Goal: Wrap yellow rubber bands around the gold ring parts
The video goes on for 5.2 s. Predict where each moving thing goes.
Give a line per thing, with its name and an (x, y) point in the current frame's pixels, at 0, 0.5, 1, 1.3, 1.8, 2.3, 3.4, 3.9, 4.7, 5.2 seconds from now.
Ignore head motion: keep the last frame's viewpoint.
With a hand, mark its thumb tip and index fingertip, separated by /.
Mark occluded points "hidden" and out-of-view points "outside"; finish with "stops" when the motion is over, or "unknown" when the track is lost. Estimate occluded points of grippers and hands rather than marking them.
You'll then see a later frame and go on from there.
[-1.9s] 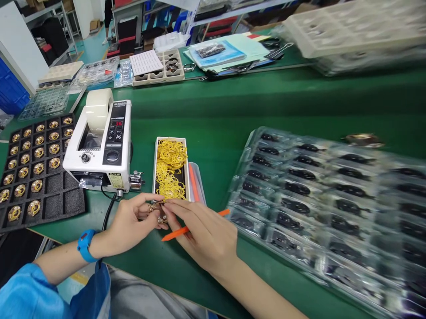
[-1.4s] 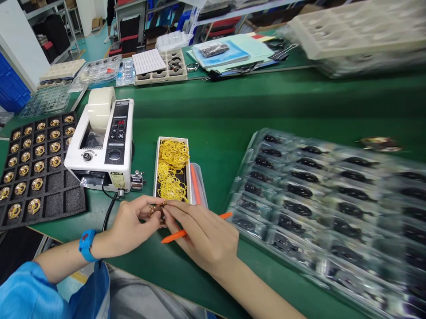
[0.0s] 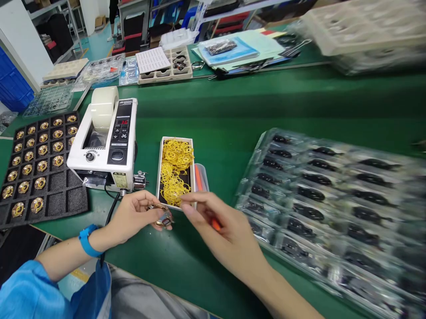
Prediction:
orange plastic stick: (213, 222) (194, 247) (195, 237) (199, 232) (200, 231) (203, 228) (202, 219) (197, 222) (195, 220) (198, 216)
gold watch case: (163, 218) (159, 218) (162, 213) (165, 213) (164, 213) (158, 209) (186, 247) (199, 235) (179, 230) (181, 230)
left hand: (175, 211)/(159, 210) (163, 224)/(157, 219) (174, 214)/(157, 215) (177, 215)/(160, 218) (174, 213)/(162, 216) (157, 204)/(160, 207) (114, 183)/(113, 195) (168, 214)/(160, 225) (168, 214)/(160, 223) (157, 198)/(159, 201)
right hand: (185, 207)/(180, 208) (171, 221)/(168, 233) (170, 216)/(169, 228) (172, 212)/(181, 237) (172, 210)/(183, 234) (171, 208)/(179, 233) (177, 217)/(173, 222) (184, 217)/(179, 226) (183, 219)/(181, 230) (184, 213)/(182, 226)

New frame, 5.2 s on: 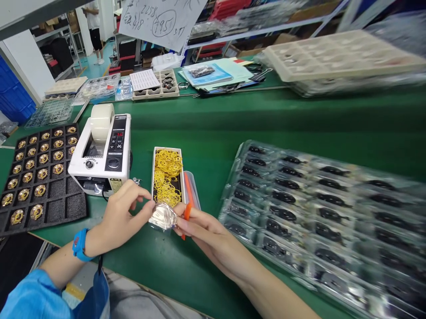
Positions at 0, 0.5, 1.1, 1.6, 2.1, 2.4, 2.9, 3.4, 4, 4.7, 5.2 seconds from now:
orange plastic stick: (186, 217) (187, 218) (213, 161) (238, 163) (216, 209) (213, 225) (205, 232) (198, 249) (198, 230) (217, 240) (236, 246)
gold watch case: (164, 216) (162, 238) (196, 167) (196, 137) stops
gold watch case: (58, 169) (58, 169) (56, 172) (55, 174) (140, 209) (149, 201) (146, 197) (145, 194) (153, 200) (154, 207) (151, 214)
left hand: (151, 201)/(153, 205) (182, 258)/(190, 229) (60, 172)/(60, 171) (59, 174)/(55, 174) (141, 200)/(139, 179) (150, 193)/(155, 188) (147, 197)/(154, 186) (146, 195)/(152, 185) (157, 204)/(159, 189) (160, 209)/(161, 196) (164, 219)/(163, 216)
right hand: (174, 214)/(174, 228) (177, 230)/(169, 235) (200, 162)/(200, 169) (222, 160)/(216, 166) (229, 184)/(192, 205) (197, 218)/(180, 220) (186, 228)/(169, 227) (184, 239)/(160, 233) (179, 220)/(165, 209) (192, 221)/(178, 218) (211, 227)/(191, 217)

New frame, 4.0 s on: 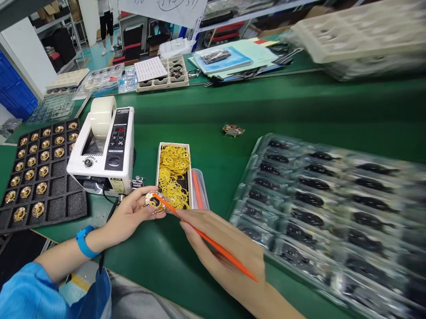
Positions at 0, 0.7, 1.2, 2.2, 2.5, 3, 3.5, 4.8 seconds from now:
orange plastic stick: (205, 237) (227, 249) (249, 257) (186, 224) (210, 219) (180, 241) (176, 251) (191, 239)
gold watch case: (155, 202) (156, 209) (153, 217) (164, 215) (152, 203) (161, 212) (160, 213) (157, 215)
left hand: (160, 206)/(163, 189) (164, 211)/(165, 196) (168, 221)/(167, 218) (162, 226)/(174, 203) (156, 215)/(162, 193) (158, 223)/(171, 203) stops
right hand: (184, 224)/(168, 213) (198, 225)/(182, 222) (220, 233)/(197, 221) (174, 216)/(172, 225) (183, 212)/(182, 218) (166, 221)/(162, 229) (166, 225)/(158, 228) (168, 223)/(167, 219)

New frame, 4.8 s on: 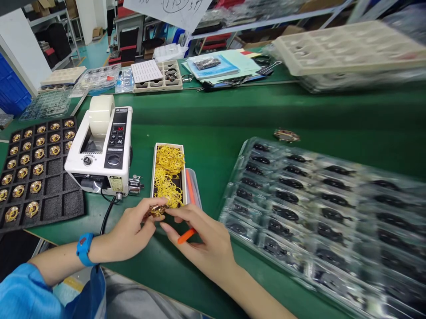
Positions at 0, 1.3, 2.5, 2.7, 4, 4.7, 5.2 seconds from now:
orange plastic stick: (188, 235) (277, 171) (191, 208) (189, 208) (173, 211) (198, 245) (192, 228)
gold watch case: (157, 212) (149, 207) (158, 209) (158, 209) (153, 205) (161, 208) (159, 213)
left hand: (155, 218)/(169, 202) (159, 217)/(158, 200) (163, 215)/(169, 198) (164, 215)/(171, 198) (166, 205)/(160, 199) (155, 208)/(159, 211) (170, 213)/(161, 205)
right hand: (165, 220)/(165, 216) (270, 174)/(253, 172) (163, 206)/(165, 214) (163, 206)/(165, 215) (165, 204)/(165, 207) (172, 218)/(170, 224) (167, 207)/(164, 208)

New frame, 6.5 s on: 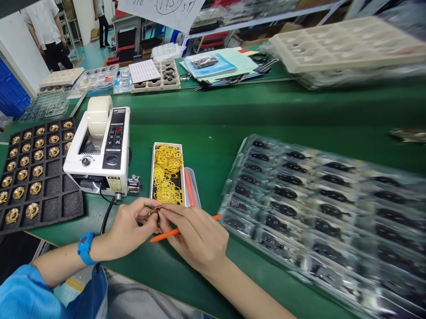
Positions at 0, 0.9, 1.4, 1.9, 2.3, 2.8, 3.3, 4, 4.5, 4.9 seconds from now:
orange plastic stick: (184, 229) (202, 229) (182, 246) (183, 243) (190, 220) (189, 214) (207, 220) (195, 205) (190, 209) (191, 209)
gold watch case: (154, 213) (152, 217) (150, 218) (152, 213) (153, 208) (154, 208) (165, 205) (168, 207) (169, 216) (168, 216)
metal watch back cover: hidden hidden hidden hidden (152, 206) (154, 207) (164, 204) (167, 207) (168, 217) (168, 216)
left hand: (161, 218)/(162, 210) (164, 216)/(152, 212) (154, 223)/(150, 218) (164, 217)/(153, 218) (167, 211)/(157, 214) (161, 204)/(154, 210) (143, 220)/(145, 207) (120, 184)/(119, 195) (165, 213)/(156, 223) (164, 213)/(155, 222)
right hand: (163, 214)/(158, 215) (177, 211)/(171, 211) (165, 221)/(159, 227) (163, 218)/(161, 225) (164, 207)/(171, 229) (165, 203)/(173, 228) (172, 209)/(172, 220) (179, 209)/(173, 217) (180, 210)/(175, 226) (178, 212)/(173, 225)

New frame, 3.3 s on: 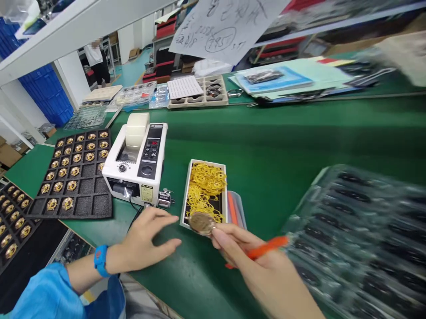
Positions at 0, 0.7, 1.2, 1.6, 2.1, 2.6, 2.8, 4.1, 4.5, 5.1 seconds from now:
orange plastic stick: (258, 252) (243, 229) (236, 232) (236, 233) (232, 233) (229, 242) (228, 242) (314, 185) (345, 225) (283, 262)
gold watch case: (202, 224) (208, 225) (209, 234) (207, 233) (206, 232) (198, 240) (193, 240) (281, 155) stops
gold watch case: (77, 158) (77, 158) (77, 158) (77, 158) (77, 158) (77, 158) (77, 158) (90, 157) (138, 193) (193, 207)
metal watch back cover: (202, 222) (206, 225) (206, 235) (206, 235) (205, 234) (195, 239) (191, 241) hidden hidden hidden
left hand: (174, 233)/(178, 221) (157, 190)/(154, 201) (203, 230)/(190, 239) (202, 230)/(189, 237) (196, 229)/(186, 235) (206, 237)/(209, 234) (220, 263)/(220, 243) (91, 153)/(88, 155) (135, 188)/(139, 176) (196, 207)/(197, 195)
right hand: (211, 229)/(210, 243) (221, 228)/(212, 238) (222, 230)/(214, 248) (220, 232)/(211, 247) (217, 233)/(212, 248) (214, 239)/(203, 253) (212, 241)/(191, 243) (314, 189)/(305, 191) (304, 196)/(265, 214) (244, 237)/(223, 235)

